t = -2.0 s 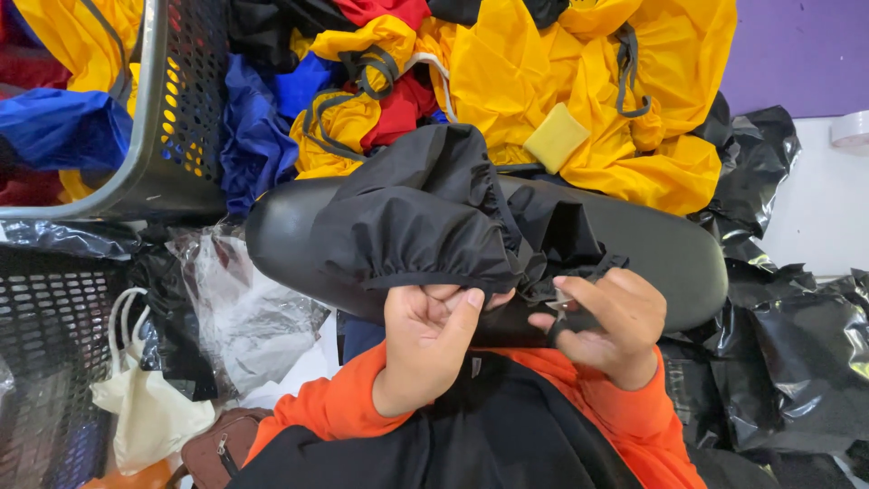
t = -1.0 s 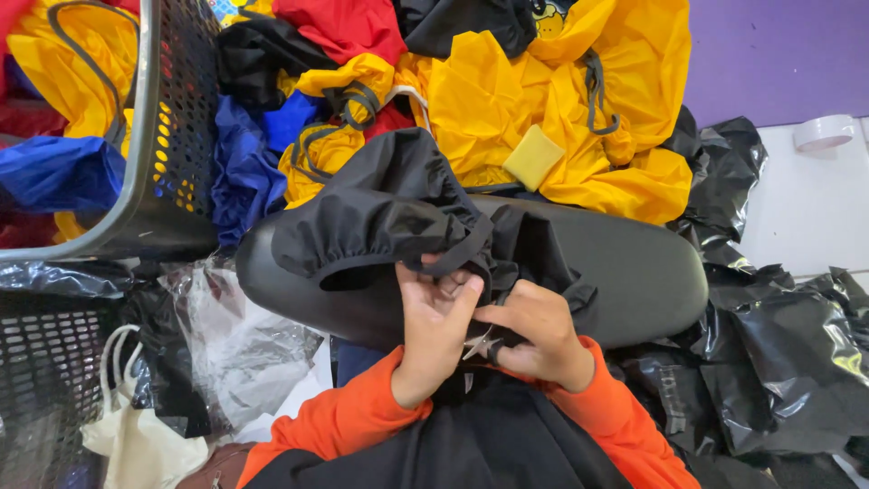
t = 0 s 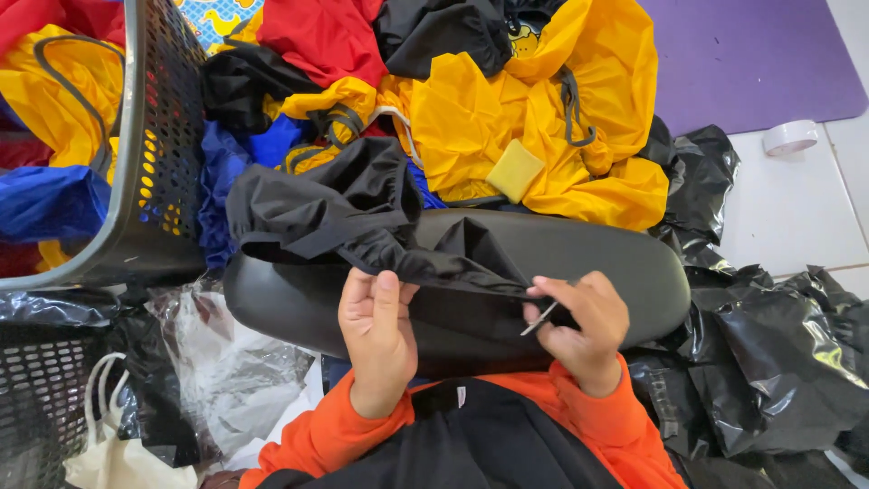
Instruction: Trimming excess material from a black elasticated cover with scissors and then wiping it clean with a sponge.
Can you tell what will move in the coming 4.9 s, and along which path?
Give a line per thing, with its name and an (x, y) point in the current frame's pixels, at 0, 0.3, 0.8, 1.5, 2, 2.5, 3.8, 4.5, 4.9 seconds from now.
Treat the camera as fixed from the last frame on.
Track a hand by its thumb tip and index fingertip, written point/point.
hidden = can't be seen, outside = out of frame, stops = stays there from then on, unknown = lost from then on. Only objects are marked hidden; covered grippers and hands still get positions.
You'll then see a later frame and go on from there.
black elasticated cover: (373, 224) (433, 228) (458, 226) (442, 235) (429, 221) (432, 220) (452, 240) (451, 244) (421, 243)
black-handled scissors: (546, 315) (551, 355) (547, 367) (554, 366) (534, 356) (509, 358) (598, 373) (612, 378) (519, 395)
left hand: (392, 277)/(397, 258) (465, 295)/(456, 278) (486, 300)/(505, 285) (433, 296)/(452, 273) (394, 271)/(387, 239) (467, 284)/(480, 275) (374, 295)/(389, 277) (326, 267)/(338, 227) (494, 380)/(502, 343)
right hand: (521, 302)/(533, 284) (536, 326)/(564, 313) (538, 336)/(557, 339) (551, 336)/(549, 334) (516, 317)/(527, 317) (499, 329)/(497, 327) (594, 335)/(618, 340) (617, 332)/(631, 340) (517, 362)/(522, 355)

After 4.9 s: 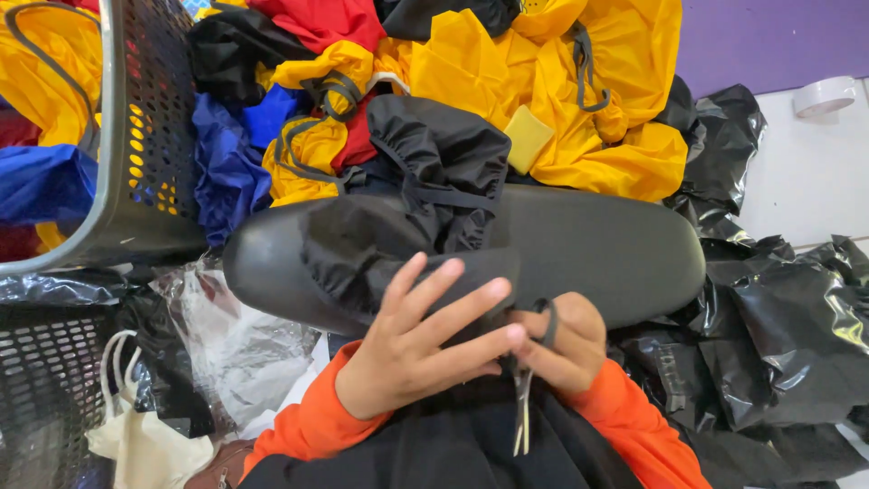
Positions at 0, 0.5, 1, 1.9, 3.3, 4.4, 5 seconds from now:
black elasticated cover: (421, 224) (404, 265) (413, 250) (519, 239) (527, 242) (505, 238) (500, 236)
black-handled scissors: (523, 380) (561, 312) (478, 261) (548, 345) (586, 351) (611, 335) (547, 348)
left hand: (496, 368)/(505, 330) (451, 459)/(444, 424) (441, 379)/(427, 354) (352, 234)/(353, 189) (347, 263)/(329, 237) (486, 296)/(476, 310) (472, 291)/(457, 284)
right hand: (521, 347)/(526, 340) (524, 281)/(551, 275) (491, 240)/(470, 236) (531, 298)/(544, 303) (594, 335)/(609, 325) (555, 324)/(598, 284) (546, 318)/(541, 317)

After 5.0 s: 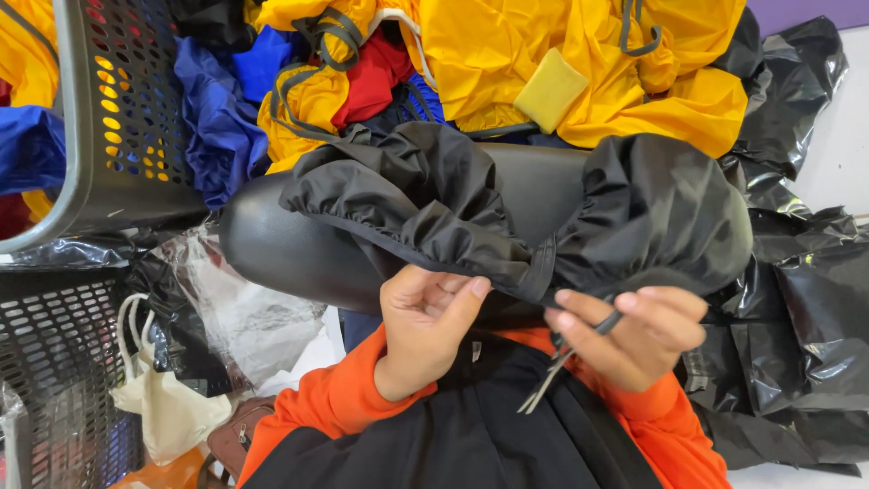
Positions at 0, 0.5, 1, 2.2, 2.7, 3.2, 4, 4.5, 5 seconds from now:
black elasticated cover: (516, 224) (500, 223) (497, 220) (488, 210) (490, 209) (482, 212) (491, 209) stops
black-handled scissors: (565, 356) (589, 356) (532, 316) (573, 289) (544, 283) (493, 335) (548, 296) (551, 293) (555, 291)
left hand: (482, 285)/(465, 279) (487, 292)/(440, 218) (492, 295)/(441, 218) (488, 274)/(411, 194) (483, 259)/(413, 191) (482, 255)/(401, 188) (488, 280)/(406, 196) (498, 287)/(405, 194) (503, 290)/(417, 193)
right hand: (565, 322)/(560, 321) (535, 331)/(549, 310) (515, 283)/(519, 282) (530, 263)/(547, 244) (519, 275)/(533, 250) (502, 297)/(473, 314) (528, 296)/(538, 261) (540, 294)/(544, 265) (555, 288)/(550, 256)

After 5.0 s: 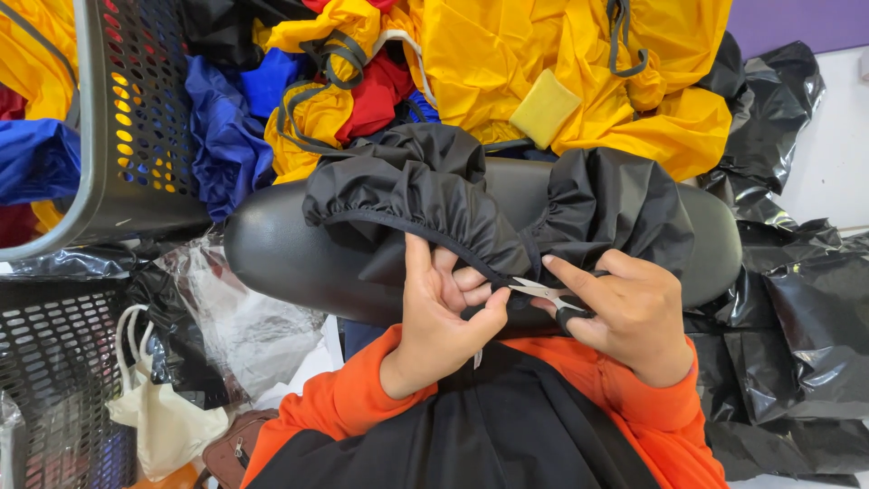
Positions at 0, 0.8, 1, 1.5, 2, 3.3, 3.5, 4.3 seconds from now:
black elasticated cover: (497, 215) (501, 216) (501, 216) (501, 215) (502, 215) (505, 217) (506, 218) (473, 201)
black-handled scissors: (554, 295) (560, 298) (560, 299) (557, 298) (558, 297) (558, 298) (565, 300) (658, 299)
left hand: (504, 294)/(421, 201) (511, 297)/(425, 199) (510, 297)/(425, 201) (516, 301)/(433, 200) (514, 297)/(431, 199) (514, 300)/(449, 212) (513, 295)/(436, 204) (436, 254)/(369, 202)
right hand: (555, 292)/(549, 261) (564, 295)/(559, 265) (558, 298)/(557, 270) (559, 293)/(554, 270) (560, 290)/(552, 269) (558, 293)/(557, 274) (556, 296)/(556, 275) (633, 326)/(680, 314)

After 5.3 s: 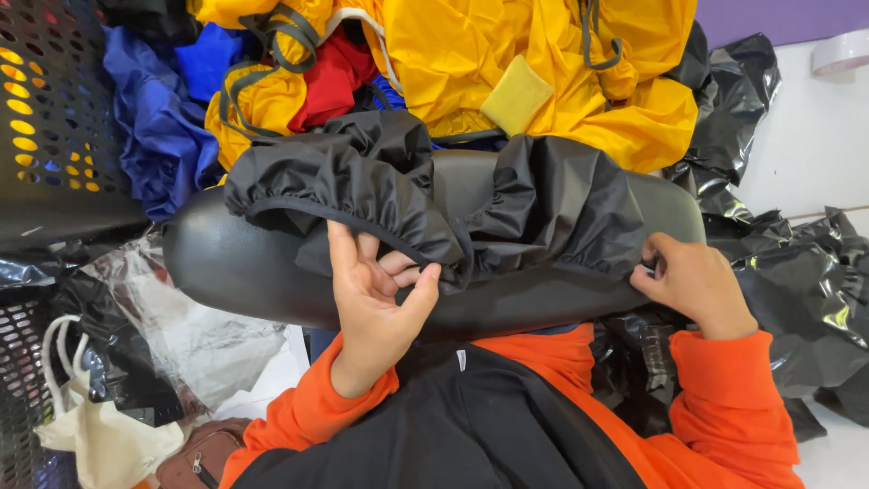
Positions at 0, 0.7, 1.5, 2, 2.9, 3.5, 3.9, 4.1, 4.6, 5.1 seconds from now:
black elasticated cover: (434, 206) (431, 199) (421, 224) (437, 311) (425, 271) (422, 288) (407, 283) (406, 267) (410, 266) (417, 263)
black-handled scissors: (652, 268) (573, 87) (515, 84) stops
left hand: (435, 266)/(349, 189) (444, 267)/(353, 188) (388, 286)/(344, 234) (311, 280)/(324, 267) (250, 265)/(252, 278) (184, 280)/(171, 251) (173, 206)/(173, 206) (182, 178)/(192, 162) (155, 210)/(158, 189) (118, 189)/(83, 159)
right hand: (644, 276)/(652, 260) (575, 95)/(596, 97) (552, 295)/(558, 269) (734, 236)/(739, 229) (495, 266)/(488, 233) (493, 270)/(494, 232) (439, 304)/(437, 254) (441, 300)/(450, 253) (444, 292)/(448, 231) (459, 265)/(475, 215)

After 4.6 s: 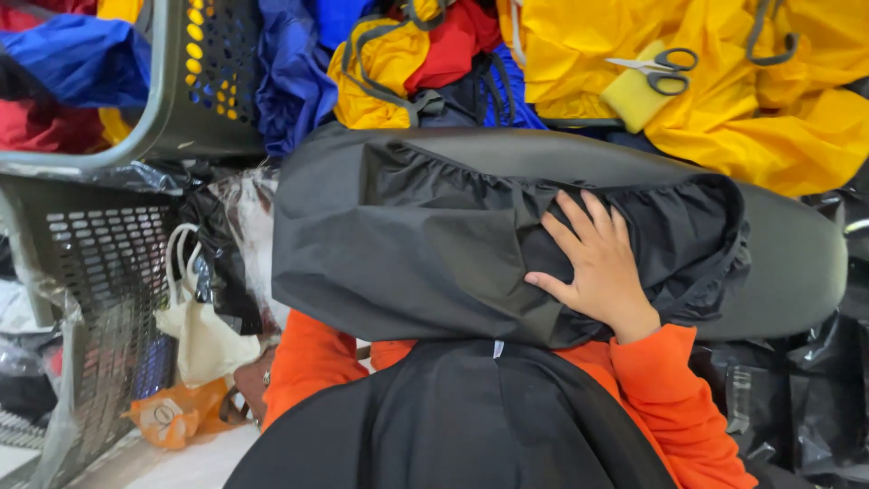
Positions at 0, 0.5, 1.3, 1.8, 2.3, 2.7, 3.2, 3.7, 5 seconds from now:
black elasticated cover: (496, 244) (505, 243) (532, 233) (535, 229) (537, 227) (536, 222) (514, 225) (536, 224) (514, 229)
left hand: (275, 146)/(280, 127) (259, 120)/(236, 89) (562, 224)/(581, 179) (575, 204)/(589, 177) (573, 164)/(578, 136) (574, 171)/(578, 132) (568, 173)/(570, 131) (573, 178)/(571, 135) (553, 182)/(551, 151)
right hand: (527, 277)/(544, 217) (548, 254)/(576, 206) (818, 250)/(799, 223) (840, 284)/(814, 245) (785, 356)/(820, 298) (834, 299)/(824, 230) (776, 315)/(781, 279) (716, 353)/(702, 333) (618, 137)/(639, 109)

